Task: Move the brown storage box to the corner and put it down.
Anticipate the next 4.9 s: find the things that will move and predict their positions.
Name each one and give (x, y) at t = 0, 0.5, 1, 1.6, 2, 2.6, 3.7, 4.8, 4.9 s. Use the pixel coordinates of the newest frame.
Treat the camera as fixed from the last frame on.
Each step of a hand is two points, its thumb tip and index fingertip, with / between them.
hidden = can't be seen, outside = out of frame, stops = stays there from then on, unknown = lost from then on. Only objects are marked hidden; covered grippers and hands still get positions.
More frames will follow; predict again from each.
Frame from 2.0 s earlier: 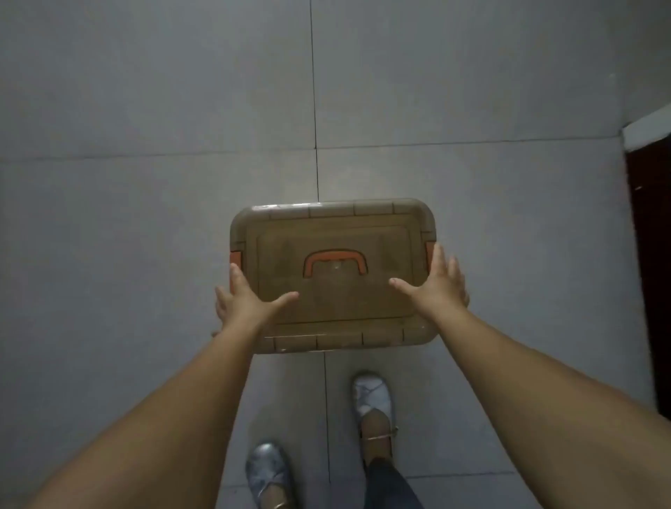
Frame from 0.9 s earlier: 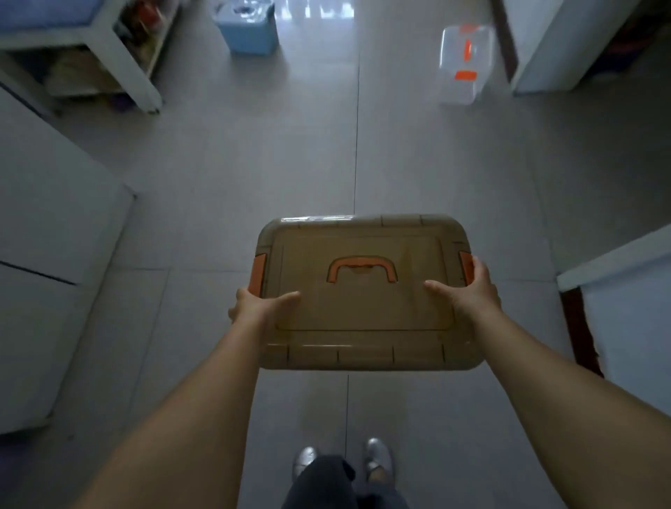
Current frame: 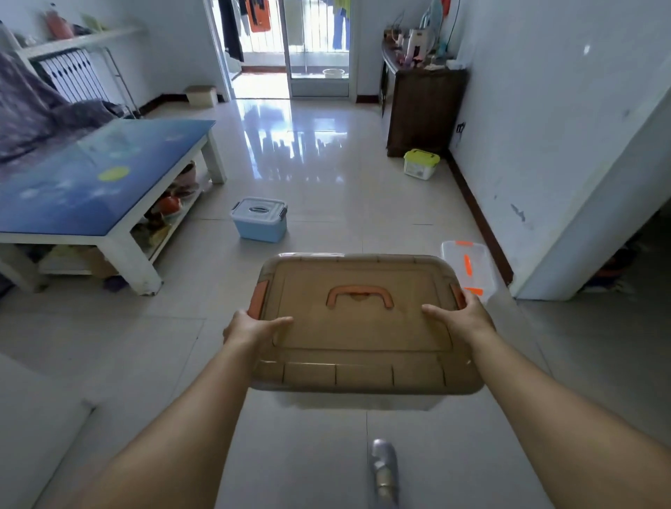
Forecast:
brown-lidded storage box: (362, 327) (351, 182) (329, 117) (321, 88) (299, 73) (281, 57) (231, 42) (196, 45) (195, 47)
left hand: (297, 313)/(262, 313) (311, 170)/(291, 181) (301, 106)/(284, 116) (300, 80)/(286, 91) (280, 67)/(266, 75) (265, 53)/(253, 60) (218, 41)/(211, 47) (185, 45)/(178, 49) (184, 47)/(178, 51)
right hand: (422, 300)/(457, 285) (389, 160)/(411, 159) (357, 103)/(372, 107) (340, 75)/(349, 78) (315, 63)/(323, 66) (293, 47)/(300, 50) (238, 33)/(243, 34) (205, 43)/(211, 45) (204, 45)/(211, 47)

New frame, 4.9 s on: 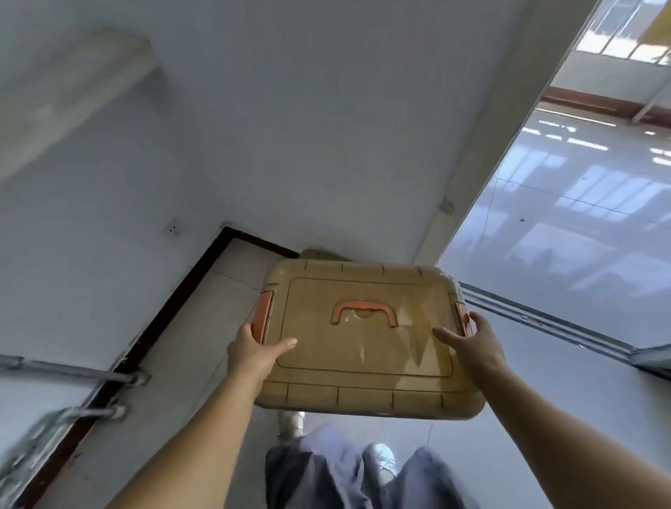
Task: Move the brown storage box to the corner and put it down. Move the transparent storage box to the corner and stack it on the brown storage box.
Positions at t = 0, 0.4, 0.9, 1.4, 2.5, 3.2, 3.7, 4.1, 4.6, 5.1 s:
brown-lidded storage box: (365, 339) (333, 280) (332, 269) (333, 265) (327, 269) (316, 266) (316, 266) hidden hidden hidden
left hand: (297, 338)/(258, 324) (279, 275)/(259, 260) (289, 267)/(279, 252) (289, 267)/(283, 251) (279, 270)/(270, 256) (296, 284)/(295, 259) (393, 376)/(399, 344) outside unknown
right hand: (428, 328)/(465, 311) (378, 297)/(411, 292) (368, 291)/(393, 285) (370, 286)/(390, 278) (366, 290)/(386, 287) (357, 297)/(383, 297) outside outside unknown

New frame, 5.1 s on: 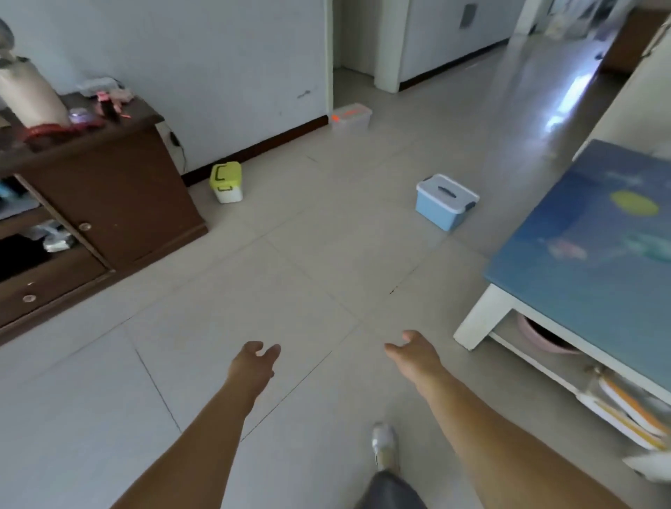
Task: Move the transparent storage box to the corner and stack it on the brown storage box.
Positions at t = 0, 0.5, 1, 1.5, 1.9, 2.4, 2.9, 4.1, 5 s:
transparent storage box with orange handle: (350, 119) (350, 119) (350, 119) (350, 119) (350, 119) (350, 119) (350, 119) (352, 118) (349, 75)
left hand: (278, 345)/(266, 344) (332, 184)/(321, 193) (327, 115)/(319, 125) (350, 83)/(342, 92) (354, 66)/(347, 74) (353, 53)/(347, 61) (352, 58)/(348, 66) (342, 115)/(335, 121) (342, 73)/(337, 80)
right hand: (384, 344)/(401, 332) (407, 188)/(418, 189) (392, 117)/(399, 120) (404, 83)/(409, 88) (395, 61)/(400, 65) (393, 51)/(397, 56) (378, 55)/(380, 58) (361, 109)/(368, 112) (354, 63)/(357, 68)

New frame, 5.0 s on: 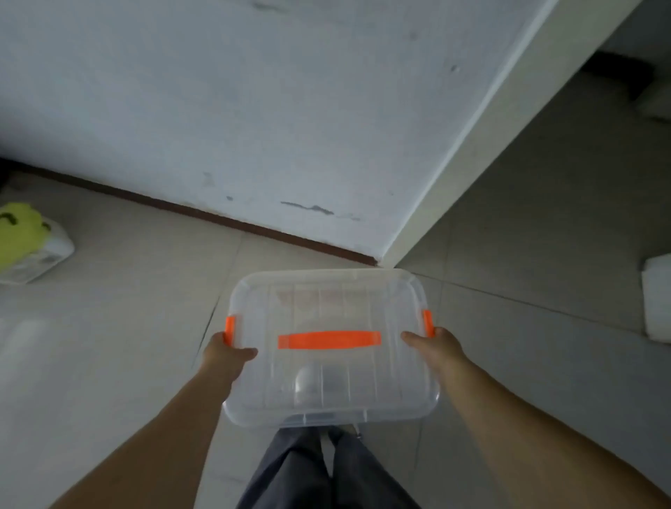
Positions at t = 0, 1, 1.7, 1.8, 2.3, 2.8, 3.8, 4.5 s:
transparent storage box with orange handle: (330, 346) outside outside hidden hidden hidden hidden hidden
left hand: (254, 354)/(235, 341) outside unknown
right hand: (398, 334)/(412, 339) outside outside unknown

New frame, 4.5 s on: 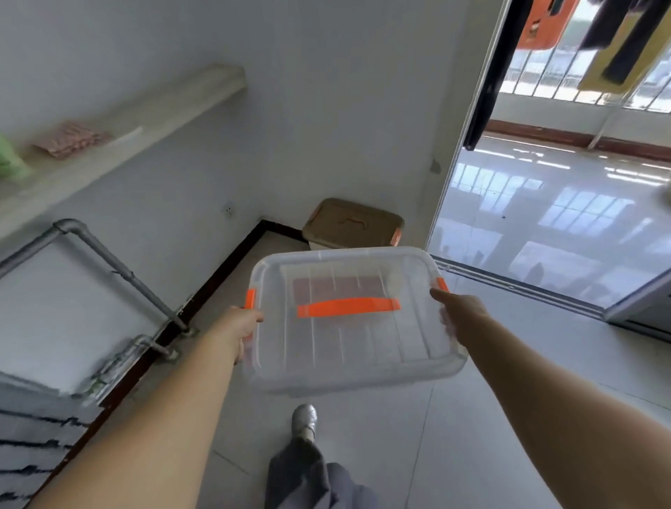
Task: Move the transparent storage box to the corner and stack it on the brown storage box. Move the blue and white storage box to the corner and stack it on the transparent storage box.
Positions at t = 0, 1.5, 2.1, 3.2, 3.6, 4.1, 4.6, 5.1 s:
transparent storage box with orange handle: (352, 319) (350, 202) (350, 206) (353, 203) (353, 203) (353, 203) hidden hidden
left hand: (264, 317)/(259, 314) (311, 170)/(315, 170) (311, 179)/(311, 179) (333, 162)/(327, 163) (388, 172)/(386, 175) (514, 273)/(510, 268) outside unknown
right hand: (426, 288)/(434, 303) (390, 196)/(393, 202) (388, 195)/(393, 201) (393, 178)/(409, 188) (444, 207)/(454, 222) (569, 372)/(564, 383) outside unknown

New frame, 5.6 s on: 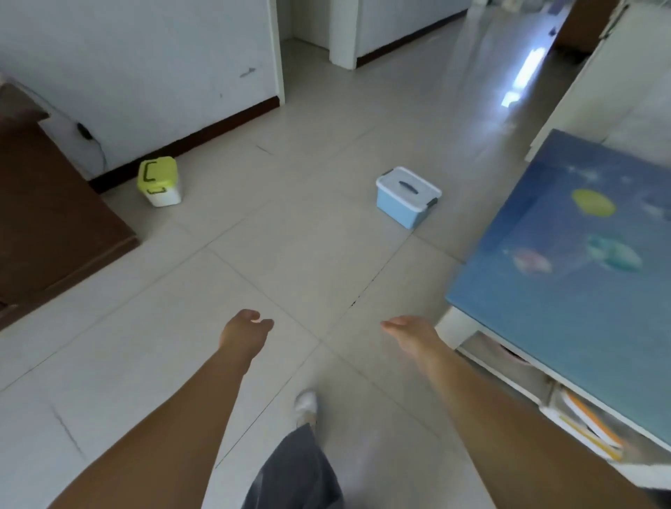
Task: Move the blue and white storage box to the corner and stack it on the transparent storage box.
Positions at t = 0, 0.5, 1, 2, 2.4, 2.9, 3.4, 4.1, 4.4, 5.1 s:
blue and white storage box: (408, 197) (408, 197) (408, 197) (408, 197) (408, 198) (404, 160) (371, 108) (310, 145) (286, 195) (196, 453)
left hand: (270, 318)/(260, 313) (338, 164)/(330, 168) (381, 122)/(375, 128) (394, 163)/(386, 160) (392, 177)/(384, 177) (379, 139)/(373, 146) (351, 95)/(343, 103) (318, 154)/(317, 162) (314, 218)/(312, 229) (305, 499)/outside
right hand: (381, 320)/(384, 326) (410, 192)/(412, 202) (434, 146)/(434, 156) (431, 185)/(439, 195) (428, 197)/(430, 204) (432, 148)/(436, 157) (397, 89)/(398, 97) (311, 103)/(311, 110) (271, 143)/(276, 150) (86, 401)/(107, 400)

